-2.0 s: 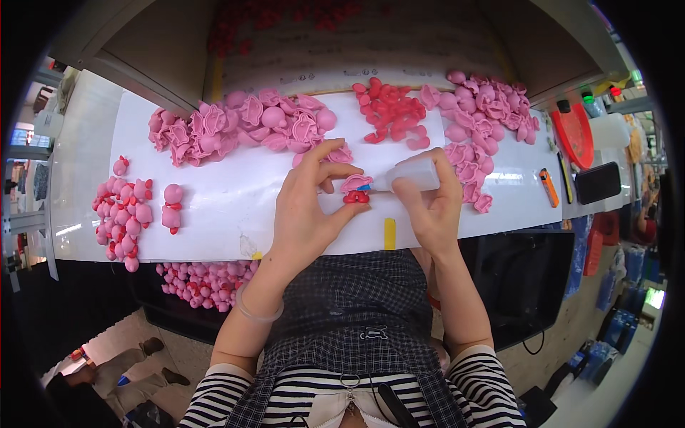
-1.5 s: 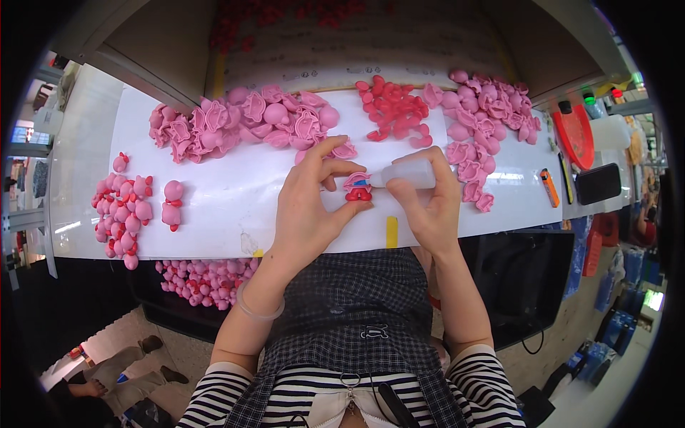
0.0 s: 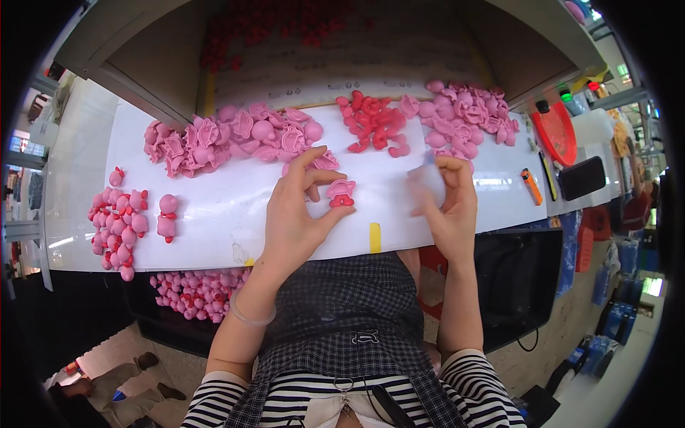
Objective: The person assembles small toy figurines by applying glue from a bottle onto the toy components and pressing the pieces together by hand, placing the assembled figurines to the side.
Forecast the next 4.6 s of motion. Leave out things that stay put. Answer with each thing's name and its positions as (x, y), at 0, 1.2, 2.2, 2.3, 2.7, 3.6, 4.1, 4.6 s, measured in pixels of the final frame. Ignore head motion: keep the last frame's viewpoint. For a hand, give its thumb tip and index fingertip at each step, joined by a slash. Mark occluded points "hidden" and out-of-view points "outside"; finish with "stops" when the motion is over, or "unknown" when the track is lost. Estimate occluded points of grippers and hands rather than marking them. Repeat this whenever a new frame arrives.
small glue bottle with blue tip: (427, 184) (433, 174) (377, 187) (383, 187) (381, 189) (380, 202) (369, 213) (378, 209)
pink figurine shell with red piece: (341, 194) (336, 204) (344, 195) (347, 193) (343, 196) (334, 202) (331, 208) (334, 211)
pink rounded half shell: hidden (409, 180) (342, 193) (346, 189) (346, 191) (340, 197) (333, 203) (336, 208)
left hand: (350, 209)/(322, 153) (347, 219)/(318, 164) (355, 211)/(330, 155) (355, 211)/(333, 153) (349, 212)/(327, 156) (343, 217)/(316, 162) (337, 220)/(317, 165) (337, 221)/(312, 175)
right hand: (419, 184)/(426, 168) (408, 187)/(417, 171) (342, 195)/(342, 178) (347, 193)/(347, 177) (358, 195)/(358, 178) (344, 206)/(351, 185) (339, 214)/(338, 197) (340, 215)/(349, 186)

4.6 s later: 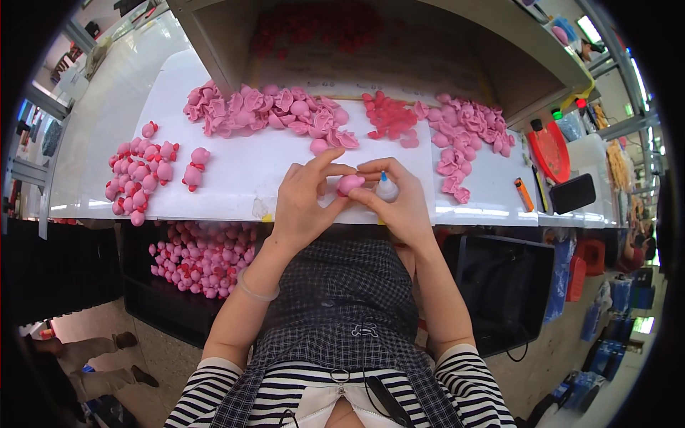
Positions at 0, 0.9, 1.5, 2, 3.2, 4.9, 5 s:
small glue bottle with blue tip: (386, 189) (394, 191) (400, 190) (397, 188) (355, 181) stops
pink figurine shell with red piece: (349, 186) (350, 184) (356, 184) (354, 179) (332, 177) stops
left hand: (349, 198)/(336, 148) (334, 186)/(329, 176) (339, 187)/(335, 179) (343, 188)/(342, 161) (330, 188)/(333, 172) (331, 193)/(333, 176) (331, 193)/(334, 176)
right hand: (354, 190)/(364, 168) (354, 194)/(363, 185) (360, 194)/(370, 185) (359, 187)/(367, 182) (331, 187)/(353, 168) (331, 192)/(342, 172) (332, 192)/(343, 172)

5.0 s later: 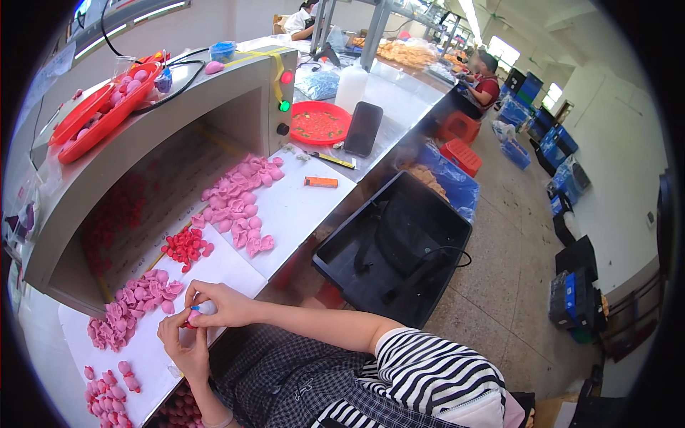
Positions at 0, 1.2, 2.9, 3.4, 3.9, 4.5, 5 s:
small glue bottle with blue tip: (205, 307) (228, 267) (211, 266) (210, 270) (210, 270) (208, 275) (207, 277)
pink figurine shell with red piece: (189, 319) (196, 298) (195, 290) (194, 293) (194, 295) stops
left hand: (200, 324)/(188, 314) (203, 303)/(190, 301) (201, 294)/(188, 290) (200, 300)/(189, 296) (202, 303)/(191, 300) stops
right hand: (196, 324)/(193, 306) (208, 277)/(215, 276) (202, 280)/(198, 265) (195, 286)/(194, 276) (197, 284)/(201, 277) (194, 290)/(196, 283) (195, 292)/(193, 283)

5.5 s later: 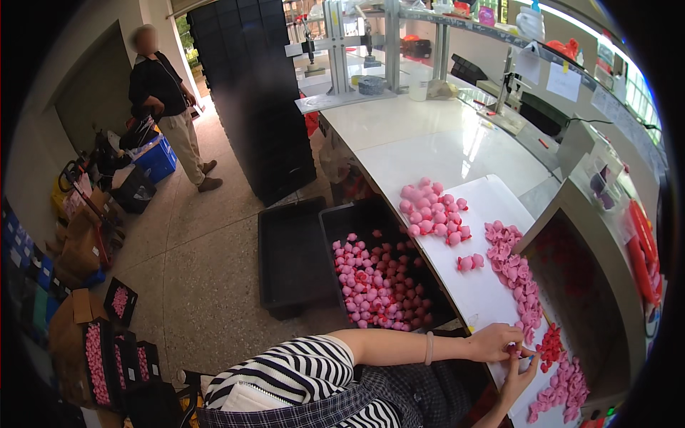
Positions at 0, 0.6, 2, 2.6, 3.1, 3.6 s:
bunch of pink shell parts: (504, 249) (504, 249) (504, 249) (503, 263) (517, 293) (514, 297)
left hand: (509, 355)/(512, 346) (515, 353)/(518, 349) (461, 223)/(464, 218) (497, 242)/(493, 238) (509, 281)/(511, 257) (506, 215)/(507, 218)
right hand: (516, 352)/(520, 354) (520, 354)/(525, 355) (508, 353)/(510, 353) (508, 354)/(510, 354) (519, 355)/(530, 350) (535, 388)/(552, 396)

